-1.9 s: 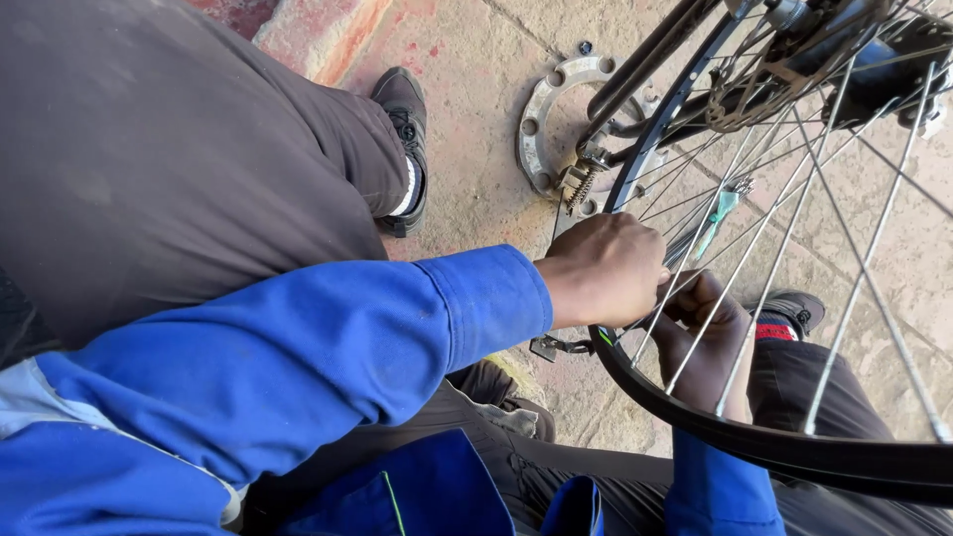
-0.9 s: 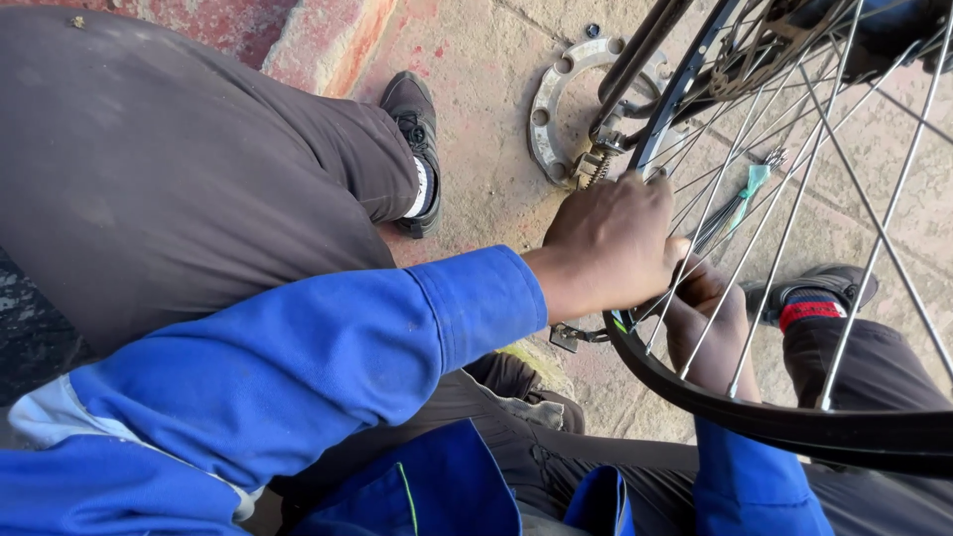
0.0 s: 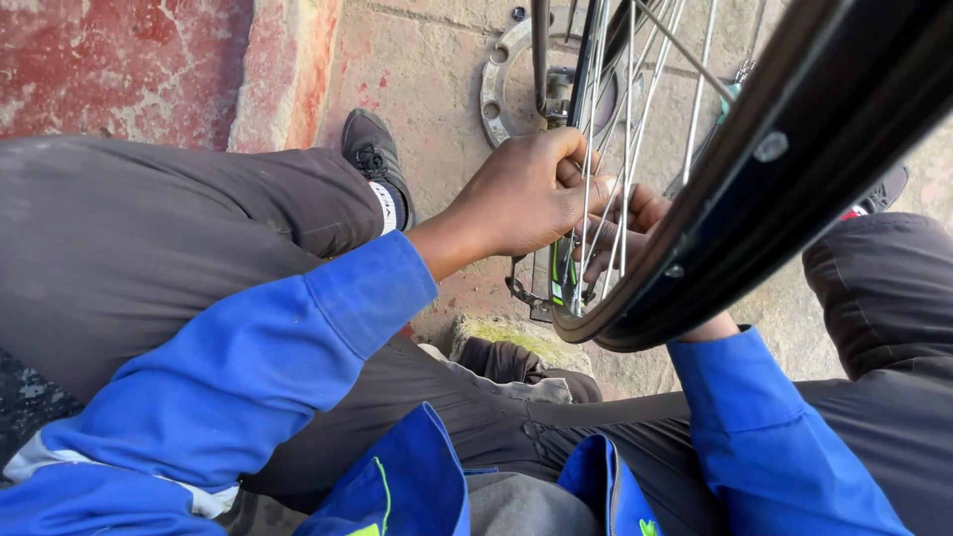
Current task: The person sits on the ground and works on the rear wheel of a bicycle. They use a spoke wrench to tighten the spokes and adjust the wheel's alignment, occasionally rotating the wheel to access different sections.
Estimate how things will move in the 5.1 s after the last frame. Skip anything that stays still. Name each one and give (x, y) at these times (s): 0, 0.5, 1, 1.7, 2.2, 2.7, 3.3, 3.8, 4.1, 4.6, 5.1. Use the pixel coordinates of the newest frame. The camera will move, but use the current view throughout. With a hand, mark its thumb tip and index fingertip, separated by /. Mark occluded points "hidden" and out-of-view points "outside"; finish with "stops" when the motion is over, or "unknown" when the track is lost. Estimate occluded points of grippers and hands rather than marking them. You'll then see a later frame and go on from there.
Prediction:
black-rimmed spoked bicycle wheel: (730, 149) (729, 146) (725, 145) (713, 147) (723, 142) (722, 137) (720, 139) (710, 141) (697, 138) (682, 131) (655, 129)
left hand: (591, 192)/(594, 183) (593, 196)/(592, 182) (595, 185)/(588, 182) (591, 184)/(587, 181) (597, 185)/(585, 183) (595, 186)/(552, 246) (617, 181)/(573, 203) (601, 192)/(569, 227) (610, 182)/(565, 202) (553, 199)/(541, 148) (568, 187)/(566, 195)
right hand: (576, 217)/(598, 214) (575, 217)/(598, 189) (583, 219)/(598, 201) (567, 242)/(580, 224) (566, 243)/(579, 226) (566, 242)/(579, 226) (562, 245)/(575, 231) (563, 248)/(575, 236) (563, 250)/(574, 238) (569, 252)/(578, 242) (577, 255)/(586, 246)

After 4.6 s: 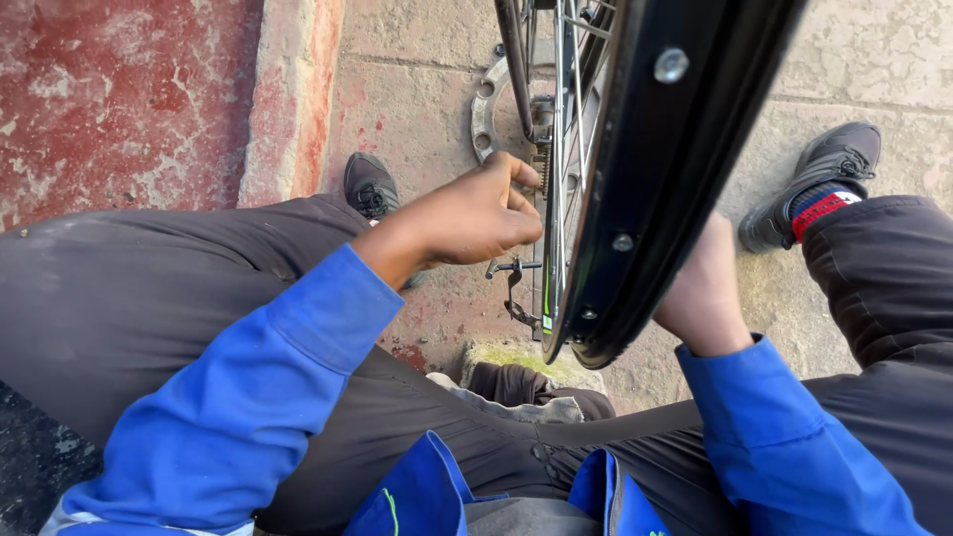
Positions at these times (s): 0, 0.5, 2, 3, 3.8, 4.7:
black-rimmed spoked bicycle wheel: (655, 156) (639, 151) (631, 147) (627, 139) (645, 135) (680, 125)
left hand: (537, 235)/(525, 184) (554, 220)/(553, 227) (547, 224)/(546, 240) (542, 260)/(542, 264) (564, 219)/(570, 234) (565, 225)/(572, 231)
right hand: (576, 273)/(584, 262) (582, 276)/(591, 267) (538, 303)/(554, 276) (547, 264)/(551, 246) (565, 279)/(573, 267) (555, 280)/(568, 272)

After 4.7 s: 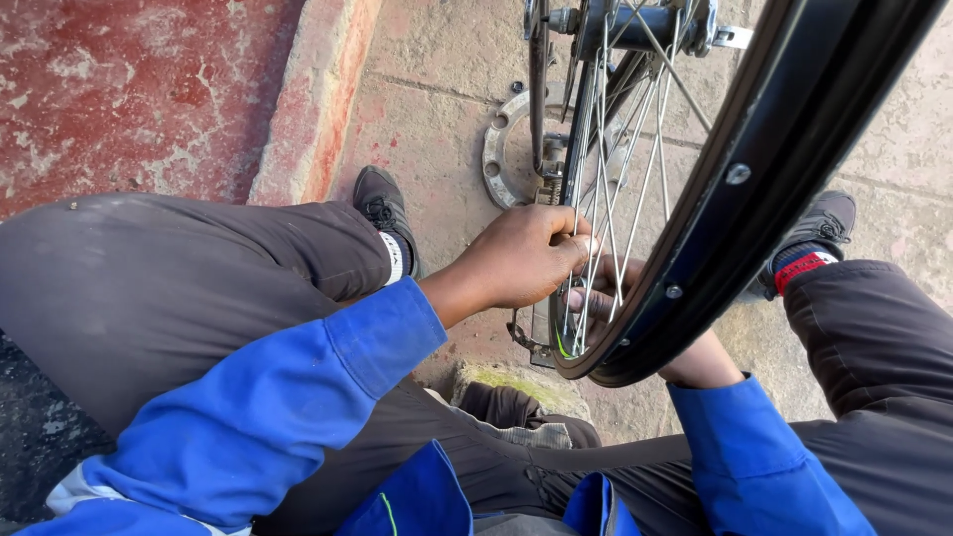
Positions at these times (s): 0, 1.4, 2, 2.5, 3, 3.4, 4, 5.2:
black-rimmed spoked bicycle wheel: (700, 164) (692, 158) (665, 151) (671, 154) (696, 157) (657, 147) (692, 156) (689, 157)
left hand: (585, 247)/(589, 253) (579, 252)/(575, 274) (569, 257)/(558, 284) (568, 246)/(565, 263) (595, 248)/(568, 290) (568, 254)/(553, 278) (597, 252)/(567, 223) (598, 257)/(587, 255)
right hand: (567, 298)/(578, 292) (583, 262)/(592, 257) (585, 261)/(594, 256) (580, 254)/(588, 249) (589, 258)/(596, 252) (592, 262)/(599, 257) (598, 261)/(606, 253) (581, 297)/(592, 280)

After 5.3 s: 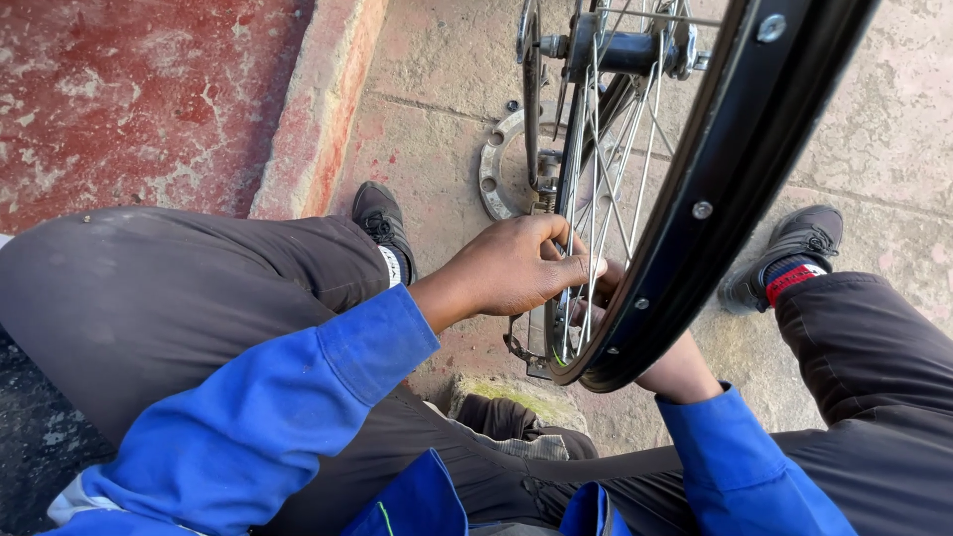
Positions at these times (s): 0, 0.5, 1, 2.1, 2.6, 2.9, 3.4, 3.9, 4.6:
black-rimmed spoked bicycle wheel: (682, 171) (685, 168) (680, 168) (698, 158) (699, 158) (702, 159) (662, 161) (671, 158) (646, 179)
left hand: (589, 266)/(580, 263) (586, 267)/(578, 264) (586, 264)/(575, 263) (601, 268)/(551, 309) (601, 272)/(546, 308) (603, 273)/(551, 312) (580, 265)/(530, 317) (606, 263)/(551, 292) (560, 258)/(575, 237)
right hand: (578, 309)/(588, 293) (557, 317)/(576, 304) (537, 316)/(563, 304) (564, 266)/(575, 258) (565, 269)/(575, 261) (567, 270)/(576, 261) (573, 273)/(581, 262) (580, 283)/(590, 265) (595, 276)/(614, 277)

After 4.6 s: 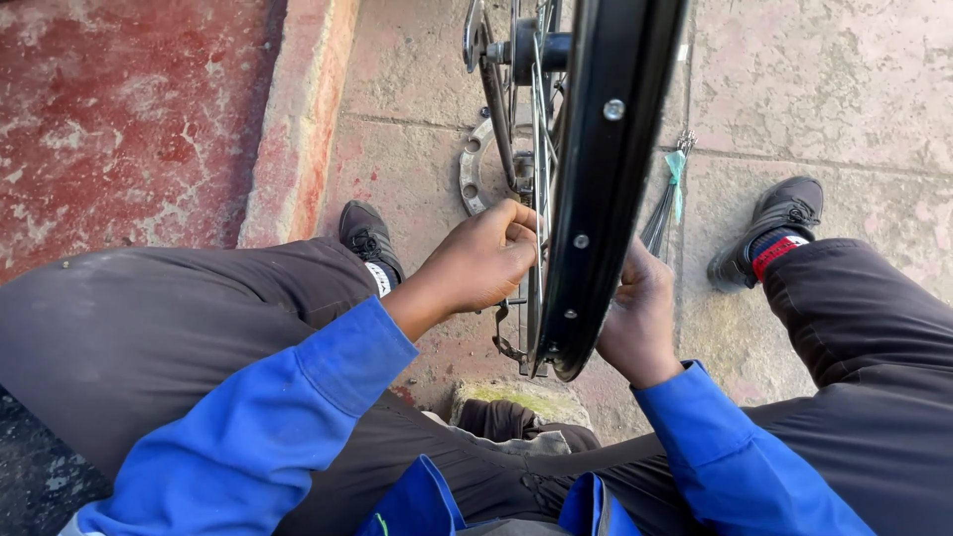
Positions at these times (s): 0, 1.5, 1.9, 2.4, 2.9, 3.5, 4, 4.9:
black-rimmed spoked bicycle wheel: (596, 171) (594, 186) (575, 189) (599, 188) (604, 174) (606, 135) (615, 134) (618, 139)
small metal spoke wrench: hidden (554, 305) (561, 305) (545, 302) (536, 296) hidden hidden hidden
left hand: (523, 256)/(539, 235) (548, 261)/(542, 261) (546, 255)/(534, 259) (548, 252)/(542, 250) (538, 247)/(538, 234) (543, 247)/(537, 298) (543, 248)/(530, 242) (539, 263)/(526, 295)
right hand: (558, 271)/(575, 270) (578, 292)/(571, 274) (579, 296)/(572, 277) (536, 300)/(556, 282) (539, 291)/(546, 279) (573, 289)/(576, 271) (566, 289)/(579, 293) (552, 287)/(556, 281)

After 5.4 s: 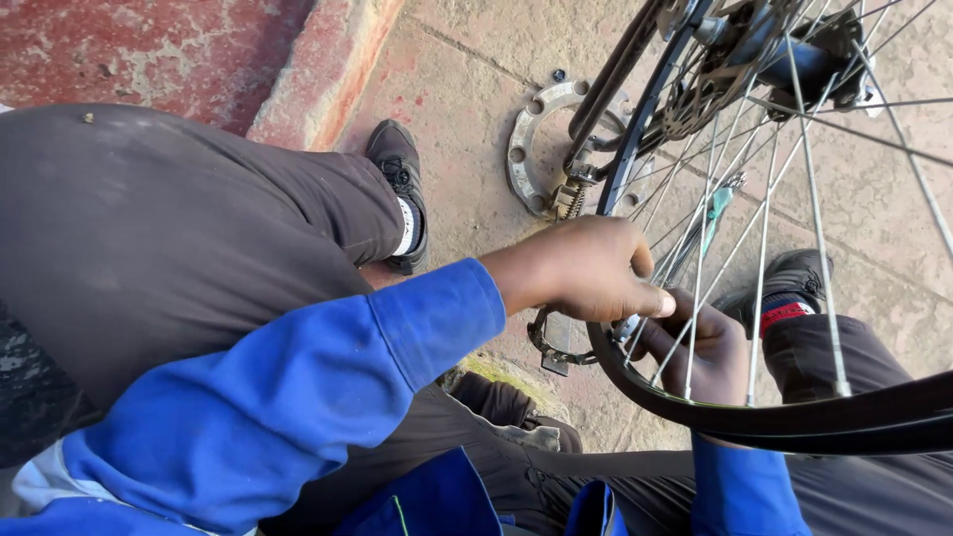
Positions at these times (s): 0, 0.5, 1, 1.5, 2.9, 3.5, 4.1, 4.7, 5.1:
black-rimmed spoked bicycle wheel: (782, 208) (782, 213) (782, 209) (794, 216) (798, 218) (805, 224) (802, 221) stops
small metal spoke wrench: (628, 328) (654, 324) (627, 322) (624, 316) (639, 317) (682, 313) (630, 338) (617, 336) (621, 339)
left hand: (656, 309)/(639, 283) (650, 243)/(618, 282) (637, 279)/(633, 282) (637, 274)/(625, 298) (633, 305)/(613, 329) (666, 289)/(627, 297) (657, 298)/(642, 291) (653, 302)/(650, 307) (660, 299)/(637, 308)
right hand: (631, 320)/(637, 333) (650, 306)/(665, 295) (623, 315)/(634, 301) (618, 313)/(626, 307) (617, 328)/(625, 318) (687, 307)/(711, 291) (628, 338)/(646, 316) (614, 332)/(638, 314) (630, 337)/(656, 313)

